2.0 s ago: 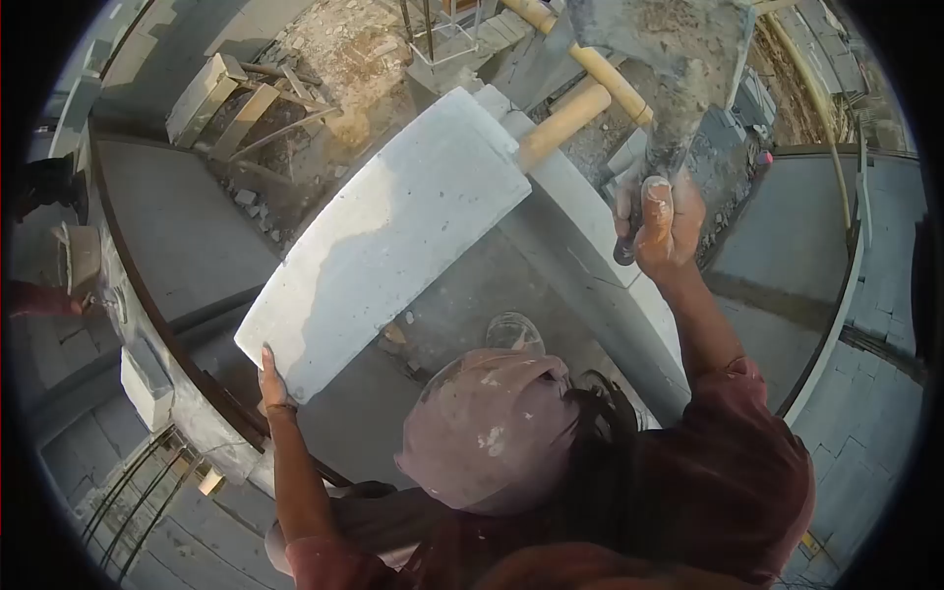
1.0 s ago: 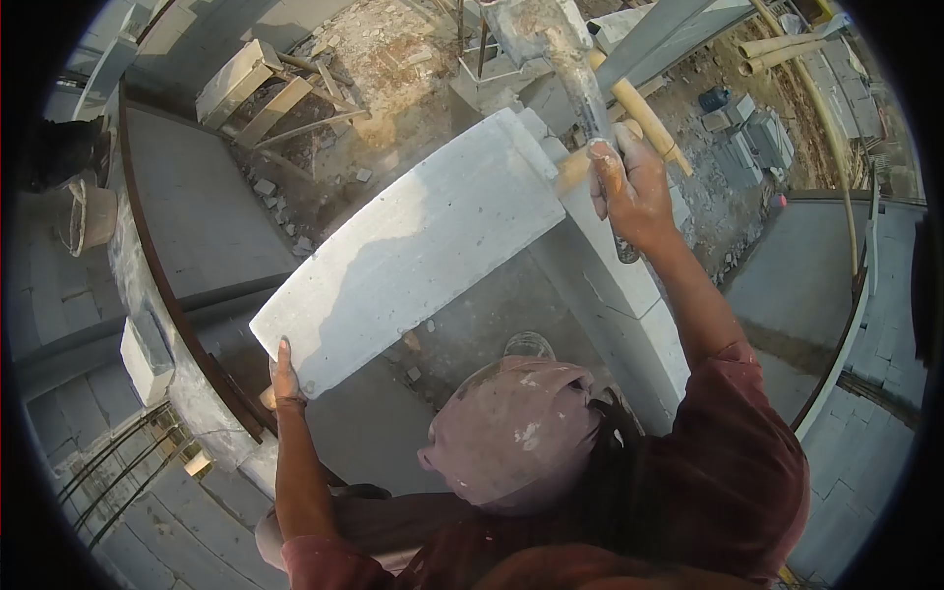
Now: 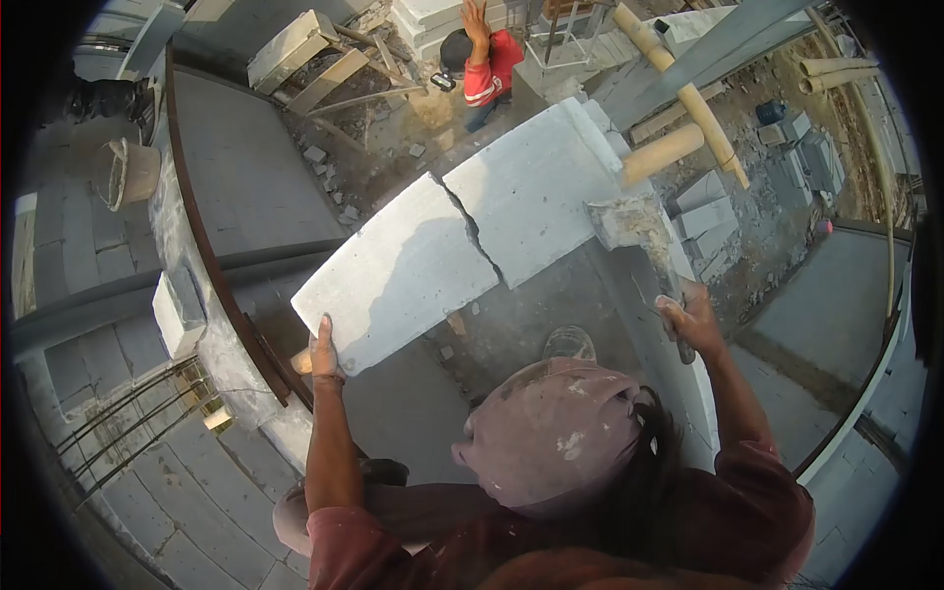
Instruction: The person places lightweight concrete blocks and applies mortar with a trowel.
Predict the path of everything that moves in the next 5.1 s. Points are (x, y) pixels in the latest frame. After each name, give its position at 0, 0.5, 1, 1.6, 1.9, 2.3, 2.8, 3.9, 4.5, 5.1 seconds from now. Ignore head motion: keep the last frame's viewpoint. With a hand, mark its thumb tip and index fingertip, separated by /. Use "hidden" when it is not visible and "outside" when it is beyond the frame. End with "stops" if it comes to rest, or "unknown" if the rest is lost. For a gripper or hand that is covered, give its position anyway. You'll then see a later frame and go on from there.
long pale concrete block: (454, 239) (452, 232) (436, 253) (444, 247) (449, 240) (445, 248) (454, 229) (466, 246) (425, 237) (465, 245)
hatchet with metal handle: (652, 254) (592, 309) (579, 305) (566, 300) (589, 302) (589, 302) (589, 302) (589, 302) (589, 302) (669, 483)
left hand: (324, 318)/(329, 309) (325, 319)/(328, 310) (324, 322)/(318, 307) (326, 320)/(331, 313) (327, 318)/(331, 312) (325, 319)/(332, 311) (299, 275)/(306, 266) (334, 249)/(371, 237) (375, 243)/(377, 255) (400, 416)/(358, 328)
right hand: (658, 298)/(657, 299) (613, 327)/(627, 336) (492, 290)/(503, 265) (605, 297)/(617, 283) (646, 229)/(659, 217) (594, 143)/(578, 146) (646, 180)/(632, 170) (545, 174)/(532, 161) (620, 304)/(652, 271) (625, 533)/(627, 528)

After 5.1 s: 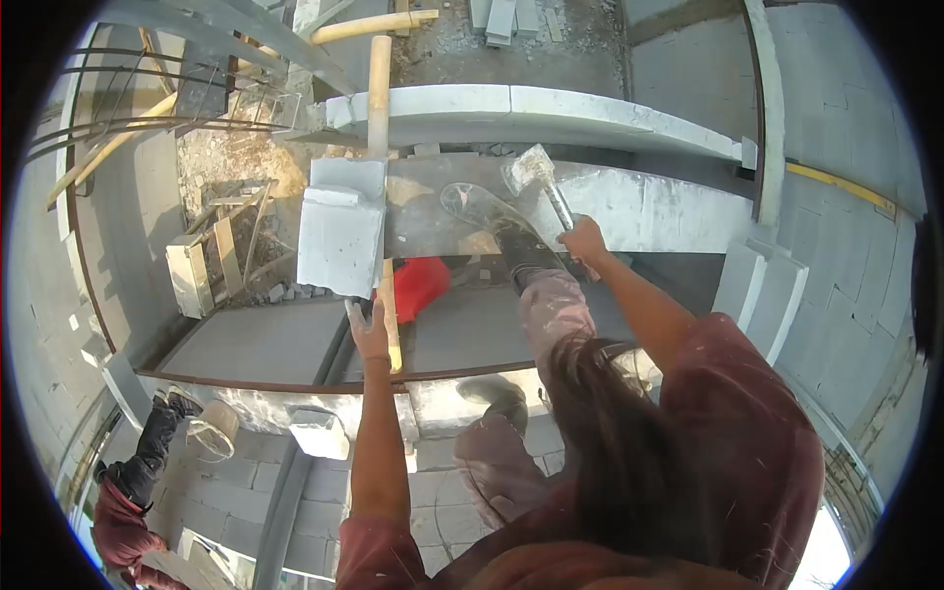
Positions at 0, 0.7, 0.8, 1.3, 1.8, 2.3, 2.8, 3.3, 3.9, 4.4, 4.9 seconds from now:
long pale concrete block: (342, 233) (414, 254) (414, 254) hidden hidden hidden hidden hidden hidden hidden hidden
hatchet with metal handle: (549, 192) (684, 289) (701, 303) (767, 369) (858, 280) (842, 266) (801, 261) (797, 258) (823, 184) (822, 128) (790, 113)
gray lightweight concrete block: (749, 295) (749, 295) (749, 295) (749, 295) (749, 295) (749, 295) (748, 310) (752, 311) (794, 237) (793, 170) (771, 165)
left hand: (379, 300)/(345, 296) (387, 244)/(357, 221) (474, 39)/(436, 26) (811, 183)/(792, 171) (853, 278)/(839, 282) (839, 271)/(832, 266) (803, 270)/(796, 264) (800, 265)/(796, 265) (819, 186)/(813, 184) (816, 125)/(811, 123) (785, 113)/(779, 107)
right hand: (561, 238)/(565, 235) (675, 439)/(671, 437) (677, 450)/(674, 447) (768, 406)/(757, 413) (864, 304)/(851, 307) (813, 345)/(807, 343) (764, 368)/(752, 378) (763, 377)/(752, 387) (803, 321)/(799, 319) (806, 227)/(802, 228) (779, 213)/(777, 218)

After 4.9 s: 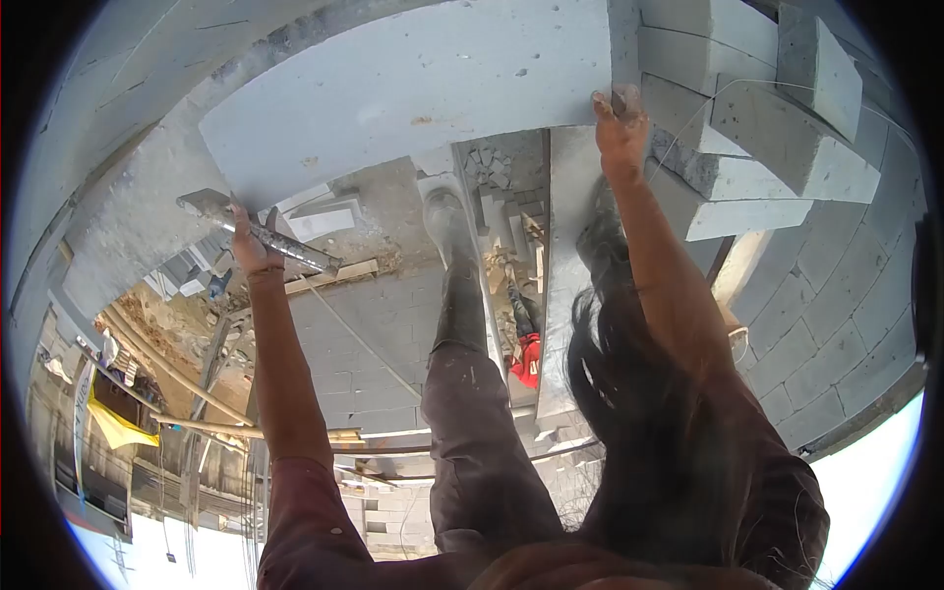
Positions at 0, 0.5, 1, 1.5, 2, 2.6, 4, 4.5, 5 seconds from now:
hatchet with metal handle: (236, 224) (546, 149) (685, 81) (644, 69) (633, 90) (654, 156) (650, 98) (657, 43) (644, 61)
gray lightweight concrete block: (413, 91) (430, 75) stops
left hand: (242, 203)/(238, 189) (615, 205)/(597, 162) (438, 40)/(407, 4) (434, 41)/(408, 1) (438, 32)/outside (432, 43)/(401, 4) (434, 35)/outside (433, 48)/(402, 9) (437, 44)/(405, 6)
right hand: (590, 97)/(602, 86) (532, 272)/(553, 218) (659, 100)/(679, 118) (628, 113)/(639, 131) (626, 139)/(638, 151) (630, 208)/(639, 207) (640, 141)/(641, 161) (647, 67)/(639, 108) (635, 114)/(640, 137)

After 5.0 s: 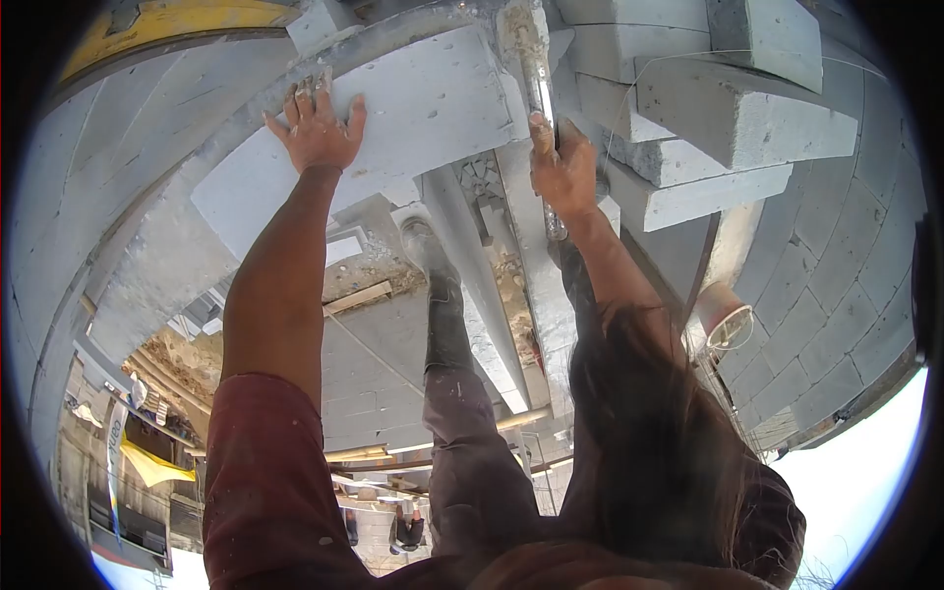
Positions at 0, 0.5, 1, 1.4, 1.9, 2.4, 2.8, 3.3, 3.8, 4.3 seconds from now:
hatchet with metal handle: (533, 74) (559, 111) (571, 147) (549, 165) (537, 115) (533, 117) (529, 105) (569, 247) (532, 218) (499, 217)
gray lightweight concrete block: (369, 121) (369, 121) (369, 121) (369, 121) (369, 121) (369, 121) (369, 121) (370, 130) (368, 131) (379, 154)
left hand: (358, 105)/(326, 78) (354, 100)/(322, 74) (353, 103)/(318, 79) (350, 103)/(312, 81) (355, 104)/(322, 77) (352, 97)/(312, 77) (353, 103)/(317, 81) (346, 140)/(314, 61) (380, 115)/(354, 62) (396, 137)/(358, 80)
right hand: (531, 129)/(546, 148) (549, 171)/(559, 183) (558, 209)/(573, 211) (536, 202)/(543, 214) (535, 160)/(543, 162) (533, 151)/(546, 161) (528, 139)/(540, 159) (559, 263)/(556, 277) (517, 243)/(519, 251) (482, 235)/(484, 241)

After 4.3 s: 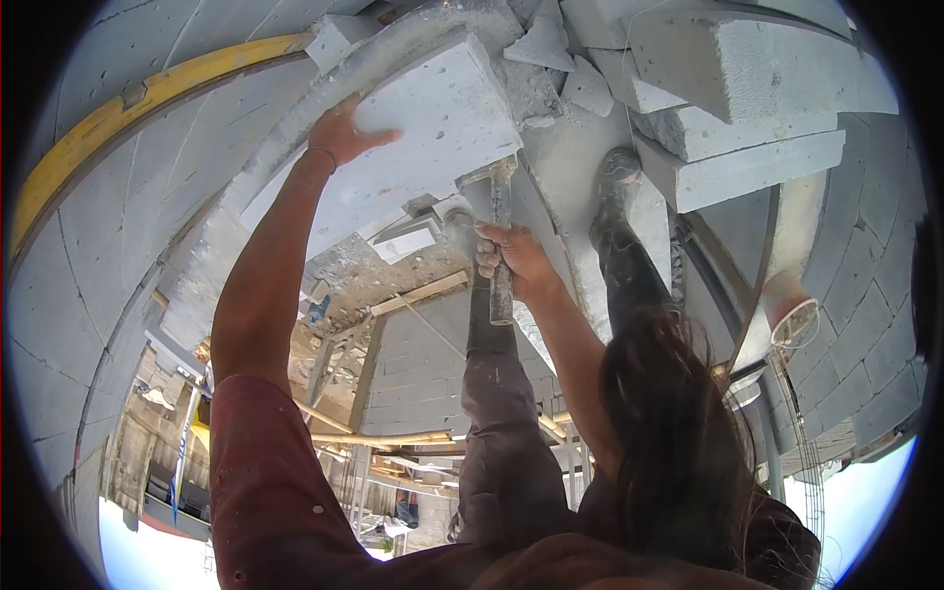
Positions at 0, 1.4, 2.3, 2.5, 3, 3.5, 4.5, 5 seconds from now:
hatchet with metal handle: (496, 206) (511, 214) (511, 177) (547, 179) (584, 156) (535, 35) (613, 0) (591, 18)
gray lightweight concrete block: (398, 155) (402, 159) (333, 115) (380, 139) (389, 160) (386, 166) (384, 161) (393, 151)
left hand: (397, 141)/(361, 94) (384, 167)/(351, 104) (342, 160)/(267, 128) (393, 165)/(339, 117) (401, 180)/(350, 132) (393, 115)/(372, 117) stops
right hand: (478, 226)/(483, 231) (492, 243)/(504, 245) (493, 245)/(501, 242) (536, 244)/(541, 235) (611, 203)/(612, 193) (512, 128)/(540, 108) (601, 83)/(594, 104) (603, 88)/(586, 73)

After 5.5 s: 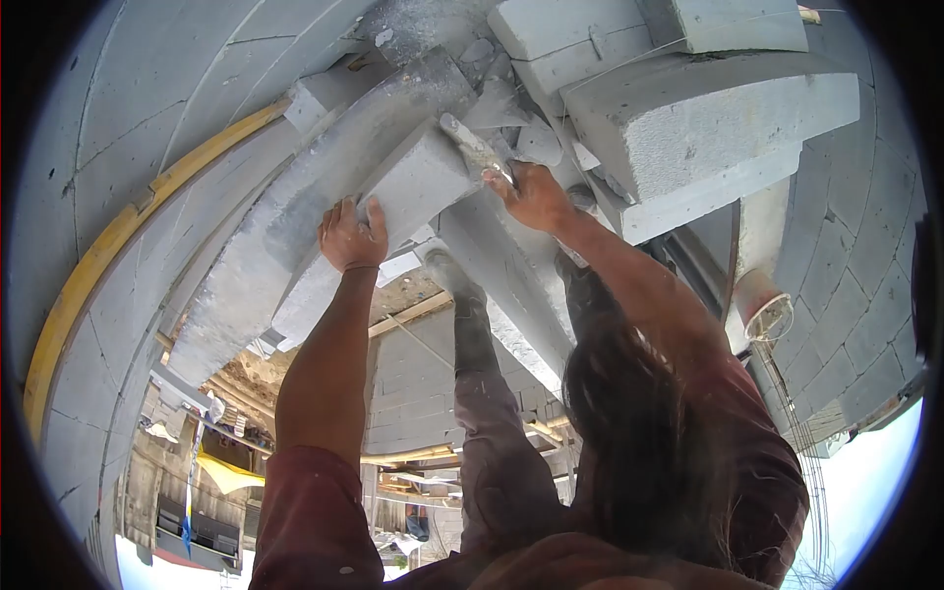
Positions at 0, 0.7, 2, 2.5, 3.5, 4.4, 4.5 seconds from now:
hatchet with metal handle: (479, 152) (512, 110) (498, 135) (507, 146) (495, 95) (493, 142) (491, 134)
gray lightweight concrete block: (376, 214) (377, 214) (389, 207) (369, 224) (378, 217) (390, 205) (393, 202)
right hand: (482, 174)/(499, 164) (515, 166)/(512, 168) (506, 160)/(507, 175) (521, 204)/(543, 169) (501, 129)/(508, 130) (500, 152)/(499, 161) (502, 147)/(508, 174)

